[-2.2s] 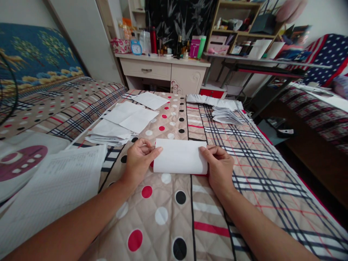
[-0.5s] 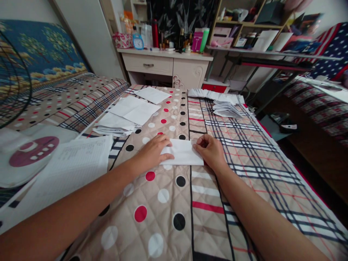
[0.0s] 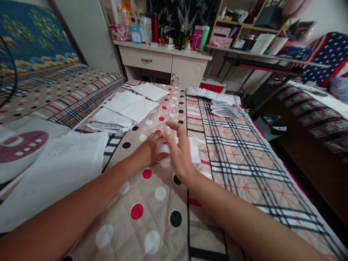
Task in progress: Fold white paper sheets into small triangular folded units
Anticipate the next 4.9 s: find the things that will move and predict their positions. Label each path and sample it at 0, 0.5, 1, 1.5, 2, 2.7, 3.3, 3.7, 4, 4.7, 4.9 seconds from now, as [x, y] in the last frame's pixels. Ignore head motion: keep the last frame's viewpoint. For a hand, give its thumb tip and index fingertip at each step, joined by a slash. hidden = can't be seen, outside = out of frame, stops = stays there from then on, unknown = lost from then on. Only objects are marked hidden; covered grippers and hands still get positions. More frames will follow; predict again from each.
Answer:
small white paper sheet: [184, 150] [184, 151] [180, 151] [176, 152] [180, 150] [176, 150] [182, 150] [179, 151] [176, 151] [176, 145] [176, 160]
right hand: [170, 130]/[169, 125] [159, 140]/[167, 129] [183, 153]/[185, 138] [184, 153]/[185, 138] [143, 179]/[156, 145] [181, 177]/[185, 152] [138, 160]/[158, 132] [179, 167]/[184, 143] [191, 166]/[191, 147] [182, 159]/[176, 159] [188, 148]/[179, 153]

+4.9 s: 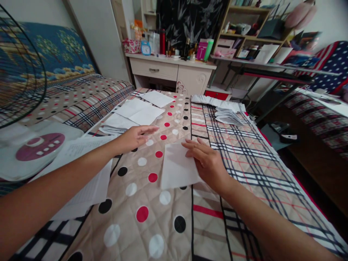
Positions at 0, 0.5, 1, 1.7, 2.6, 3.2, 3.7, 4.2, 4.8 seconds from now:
small white paper sheet: [180, 165] [180, 173] [179, 159] [181, 152] [187, 143] [188, 145] stops
left hand: [153, 140]/[159, 130] [174, 161]/[177, 154] [169, 157]/[172, 166] [176, 155]/[177, 155] [181, 141]/[180, 142] [179, 140]/[177, 143] [180, 141]/[176, 145] stops
right hand: [192, 154]/[183, 158] [199, 180]/[186, 176] [186, 159]/[190, 159] [188, 151]/[197, 154] [200, 142]/[201, 150] [202, 142]/[205, 150] [205, 142]/[207, 150] stops

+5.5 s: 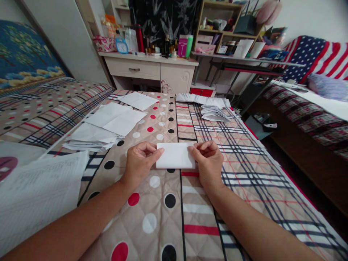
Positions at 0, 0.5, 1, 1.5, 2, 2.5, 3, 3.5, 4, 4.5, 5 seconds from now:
small white paper sheet: [176, 156] [171, 159] [171, 160] [172, 161] [172, 161] [173, 161] [171, 162] [171, 162] [171, 162] [173, 161] [175, 152]
left hand: [163, 150]/[157, 156] [162, 153]/[155, 147] [161, 154]/[162, 151] [169, 160]/[170, 157] [171, 165]/[169, 157] [172, 168]/[170, 157] [162, 165]/[172, 161] [165, 168]/[172, 161] [166, 166]/[171, 160] [166, 168]/[172, 161] [164, 149]/[163, 141]
right hand: [190, 147]/[203, 150] [186, 154]/[190, 154] [187, 155]/[186, 155] [187, 155]/[186, 155] [187, 155]/[186, 155] [187, 155]/[186, 156] [141, 209]/[154, 165] [155, 223]/[173, 173] [143, 237]/[161, 175] [183, 164]/[185, 156] [179, 146]/[187, 148]

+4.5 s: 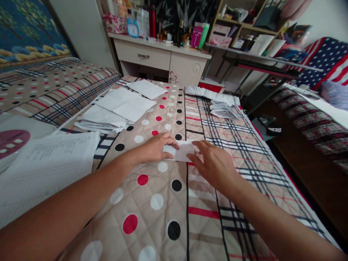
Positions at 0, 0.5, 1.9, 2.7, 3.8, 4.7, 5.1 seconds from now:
small white paper sheet: [180, 151] [183, 142] [175, 128] [191, 130] [175, 130] [186, 129] [180, 128]
left hand: [172, 157]/[179, 150] [174, 138]/[172, 130] [181, 139]/[175, 147] [179, 139]/[177, 150] [176, 144]/[176, 150] [179, 139]/[176, 150] [179, 138]/[173, 150]
right hand: [190, 154]/[193, 147] [188, 136]/[195, 139] [181, 136]/[182, 146] [185, 133]/[190, 147] [177, 138]/[181, 154] [186, 136]/[192, 153] [186, 133]/[189, 152]

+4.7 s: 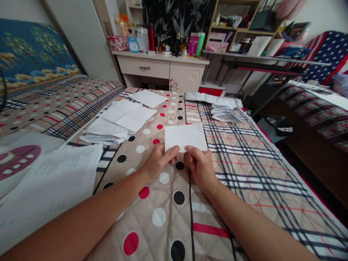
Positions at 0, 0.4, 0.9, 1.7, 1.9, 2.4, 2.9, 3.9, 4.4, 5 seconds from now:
small white paper sheet: [185, 137] [180, 137] [173, 138] [173, 130] [174, 135] [192, 133] [178, 140] [174, 150] [175, 144] [175, 147]
left hand: [179, 148]/[177, 159] [179, 147]/[174, 159] [171, 144]/[159, 155] [177, 148]/[173, 159] [182, 154]/[178, 162] [156, 128]/[154, 141] [174, 142]/[179, 144] [172, 143]/[166, 132] [168, 146]/[168, 136] [162, 164]/[179, 161]
right hand: [186, 145]/[194, 163] [186, 142]/[191, 162] [188, 143]/[190, 151] [206, 132]/[199, 143] [178, 146]/[181, 159] [195, 142]/[199, 153] [176, 159]/[184, 162] [193, 146]/[193, 149] [194, 144]/[194, 134] [193, 148]/[190, 146]

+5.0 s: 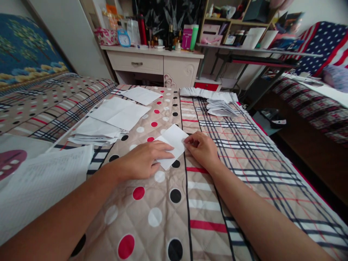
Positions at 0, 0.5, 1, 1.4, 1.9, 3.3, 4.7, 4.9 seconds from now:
left hand: [157, 163]/[175, 159] [157, 168]/[179, 164] [171, 164]/[174, 165] [168, 168]/[176, 166] [169, 170]/[176, 167] [171, 160]/[169, 162] [164, 153]/[151, 162] [164, 153]/[151, 162]
right hand: [189, 144]/[186, 143] [188, 142]/[188, 133] [190, 139]/[189, 135] [199, 129]/[199, 132] [181, 150]/[182, 148] [180, 154]/[181, 154] stops

